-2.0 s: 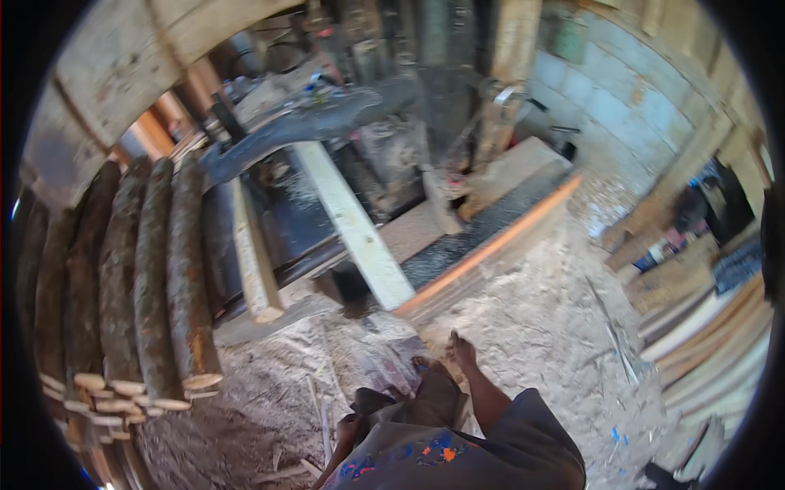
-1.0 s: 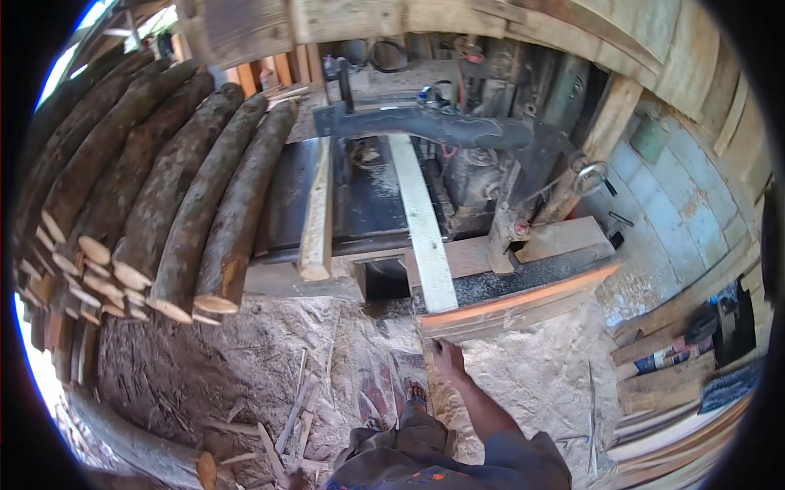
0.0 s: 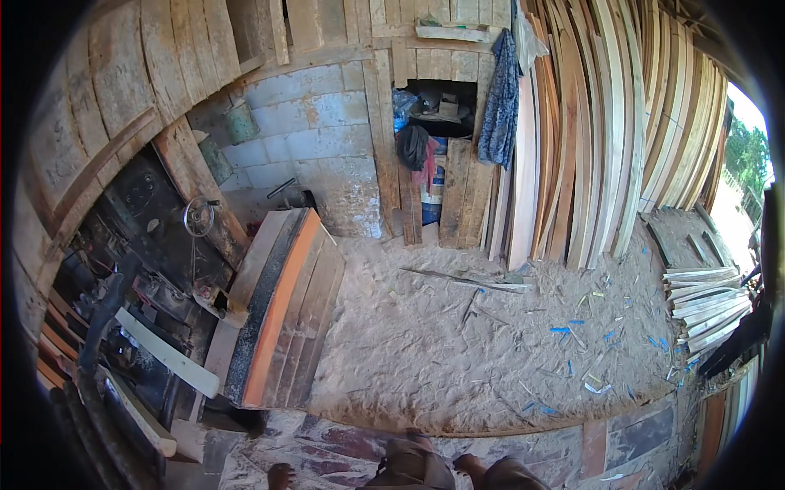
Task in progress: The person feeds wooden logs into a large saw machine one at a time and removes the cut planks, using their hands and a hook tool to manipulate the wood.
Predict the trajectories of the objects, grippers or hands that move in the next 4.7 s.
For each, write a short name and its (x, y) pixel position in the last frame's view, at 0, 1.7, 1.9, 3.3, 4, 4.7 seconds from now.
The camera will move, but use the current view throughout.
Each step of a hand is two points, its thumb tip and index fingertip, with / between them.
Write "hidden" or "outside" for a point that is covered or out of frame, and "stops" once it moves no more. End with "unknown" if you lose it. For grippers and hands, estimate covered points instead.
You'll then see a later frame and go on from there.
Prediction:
wooden stick tool with blue tip: hidden hidden (225, 315) (241, 347) (124, 341) (122, 354)
left hand: (281, 463)/(287, 464) outside outside outside outside outside
right hand: (453, 467)/(455, 469) (415, 425)/(419, 425) (343, 428)/(350, 427) (261, 370)/(258, 350) (128, 348)/(132, 346) (120, 353)/(122, 354)

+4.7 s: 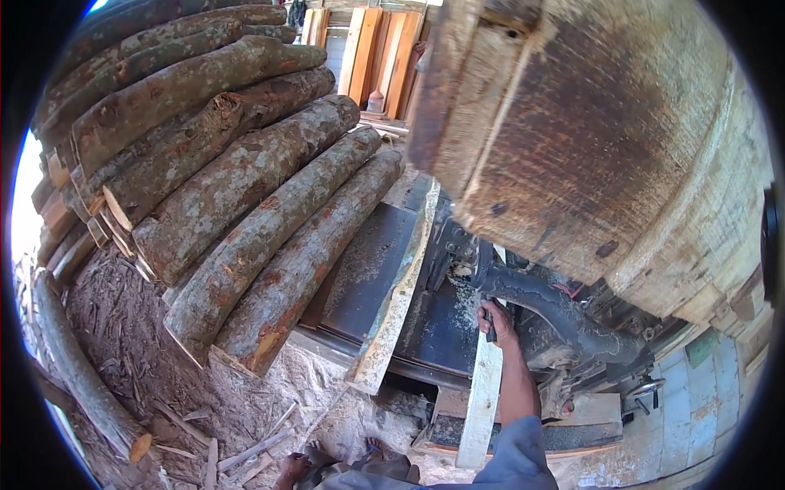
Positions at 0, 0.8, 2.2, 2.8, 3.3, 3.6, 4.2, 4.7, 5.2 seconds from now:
wooden stick tool with blue tip: (488, 315) (404, 234) (469, 416) (543, 428) (538, 440) (529, 468) (502, 317) (485, 317) (471, 318)
left hand: (306, 457)/(305, 456) (260, 444)/(263, 446) (278, 426)/(278, 425) (364, 454)/(360, 453) (325, 481)/(324, 478) (333, 468)/(331, 467) (299, 463)/(300, 464) (317, 462)/(317, 461) (318, 465)/(317, 463)
right hand: (485, 304)/(483, 304) (377, 245)/(378, 249) (446, 455)/(442, 459) (547, 445)/(548, 444) (527, 472)/(542, 463) outside (507, 333)/(508, 319) (496, 316)/(485, 322) (483, 307)/(471, 314)

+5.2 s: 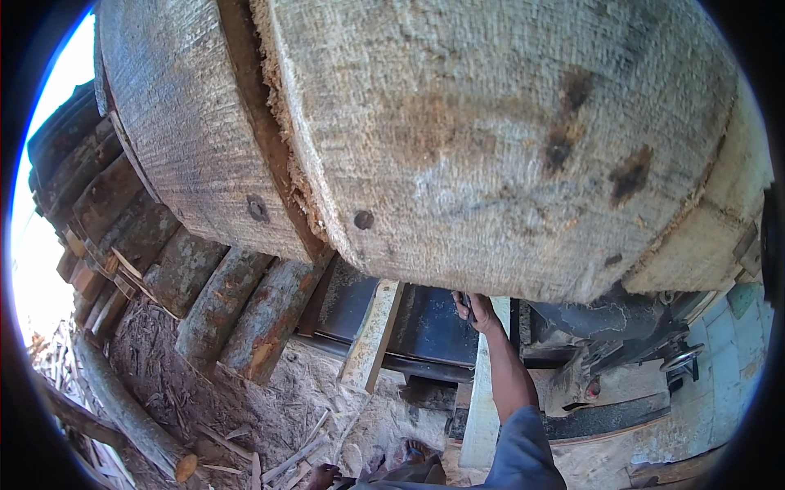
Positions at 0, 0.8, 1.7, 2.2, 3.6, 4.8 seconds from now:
wooden stick tool with blue tip: (466, 303) (470, 305) (366, 231) (417, 376) (568, 426) (568, 426)
left hand: (335, 467)/(336, 465) (315, 457)/(317, 459) (296, 469)/(300, 470) (296, 465)/(299, 466) outside (329, 474)/(326, 472)
right hand: (469, 290)/(460, 300) (456, 345)/(452, 357) (339, 249)/(341, 252) (403, 441)/(420, 436) outside outside

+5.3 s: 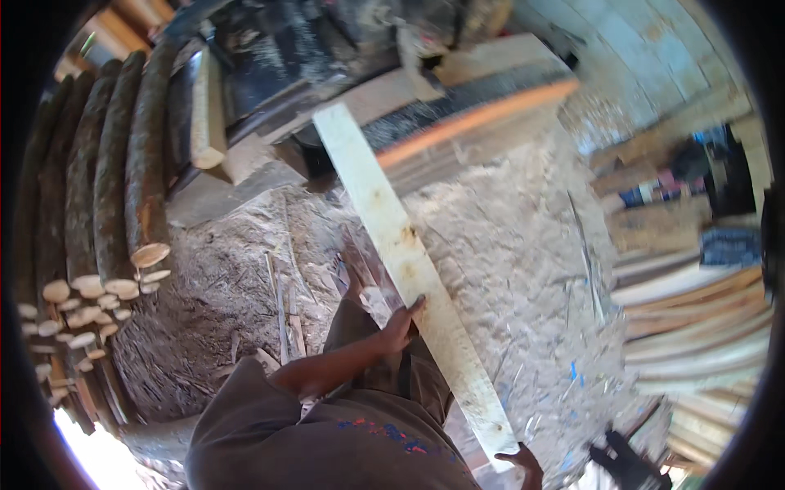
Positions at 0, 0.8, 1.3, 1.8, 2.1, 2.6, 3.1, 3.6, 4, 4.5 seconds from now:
pale sawn plank: (415, 272) (495, 303) (459, 225) stops
bark-edged log slab: (207, 108) (207, 108) (207, 108) (207, 108) (207, 108) (207, 108) (207, 104) (212, 134) (226, 166) (252, 217)
left hand: (421, 297)/(433, 300) (298, 336)/(298, 331) (281, 326)/(286, 325) (265, 274)/(270, 277) (259, 246)/(268, 252) (210, 148)/(212, 151) (220, 164)/(223, 167) (240, 228)/(236, 219) (270, 292)/(261, 275) (303, 361)/(286, 335)
right hand: (497, 458)/(505, 444) (501, 368)/(530, 346) (405, 320)/(404, 312) (351, 208)/(352, 206) (329, 176)/(332, 175) (254, 112)/(259, 114) (232, 154)/(244, 151) (252, 215)/(260, 205) (285, 280)/(295, 258) (316, 343)/(322, 314)

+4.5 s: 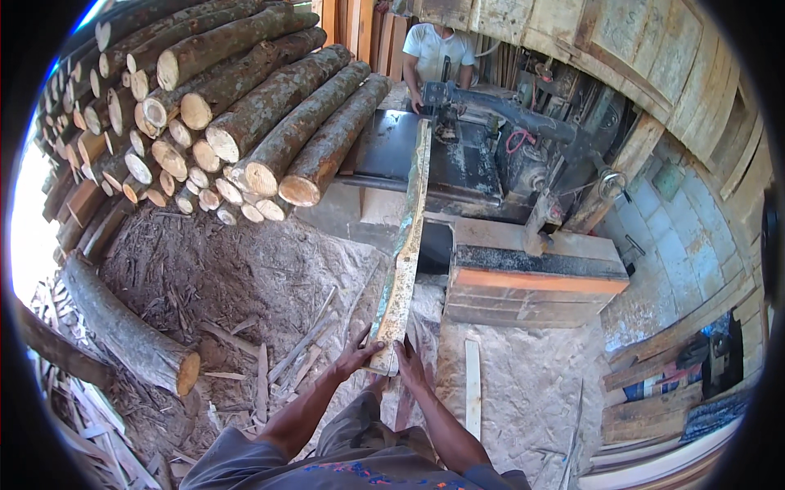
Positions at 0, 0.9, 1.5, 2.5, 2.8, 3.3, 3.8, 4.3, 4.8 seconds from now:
bark-edged log slab: (410, 239) (415, 166) hidden (420, 137) (417, 172) (417, 185) (410, 226) (396, 270) (401, 187)
pale sawn plank: hidden (436, 320) (455, 379) stops
pale plank with dark speckles: hidden hidden hidden hidden hidden hidden hidden (428, 271) (436, 286)
left hand: (383, 345)/(368, 327) (442, 318)/(442, 319) (529, 311)/(555, 300) (421, 139)/(422, 145) (411, 191)/(402, 192) (401, 252)/(391, 246) (388, 319)/(378, 304) (380, 403)/(371, 383) (388, 225)/(386, 223)
right hand: (395, 344)/(404, 334) outside (459, 481)/(478, 479) (438, 217)/(439, 218) (418, 192)/(423, 202) (406, 251)/(416, 249) (393, 319)/(407, 314) (416, 405)/(433, 393) (418, 453)/(462, 433)

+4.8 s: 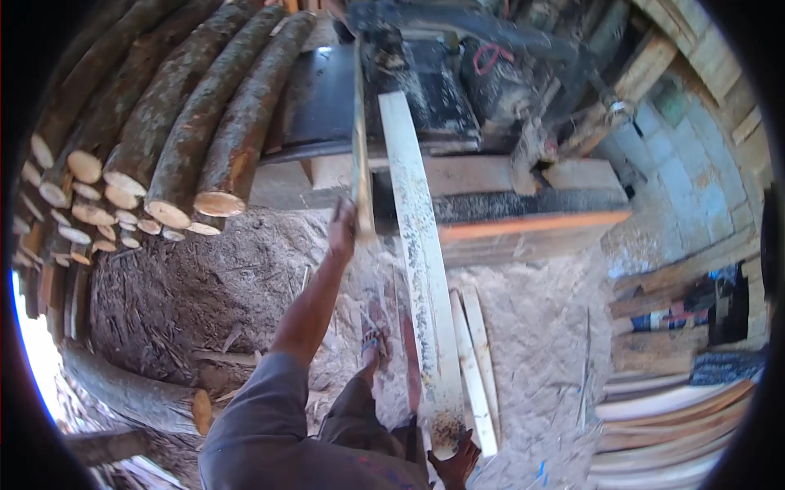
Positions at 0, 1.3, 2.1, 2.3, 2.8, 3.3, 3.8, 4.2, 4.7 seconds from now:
bark-edged log slab: (361, 141) (379, 58) (377, 92) (381, 104) (382, 126) (384, 187) (415, 401) (436, 461) hidden
pale plank with dark speckles: (423, 263) (485, 374) stops
thin wavy-edged plank: hidden hidden hidden hidden hidden hidden (452, 365) (475, 422) (468, 411)
left hand: (349, 208)/(347, 200) (354, 302)/(348, 303) (371, 127)/(364, 134) (385, 145)/(375, 160) (400, 229)/(383, 225) (405, 330)/(382, 309) (409, 429)/(405, 409) (420, 460)/(417, 465) outside
right hand: (432, 455)/(473, 431) (435, 308)/(441, 302) (383, 132)/(390, 137) (384, 159)/(387, 158) (395, 240)/(395, 237) (399, 347)/(402, 326) outside/(489, 483) (459, 473)/(488, 466) outside/(473, 488)

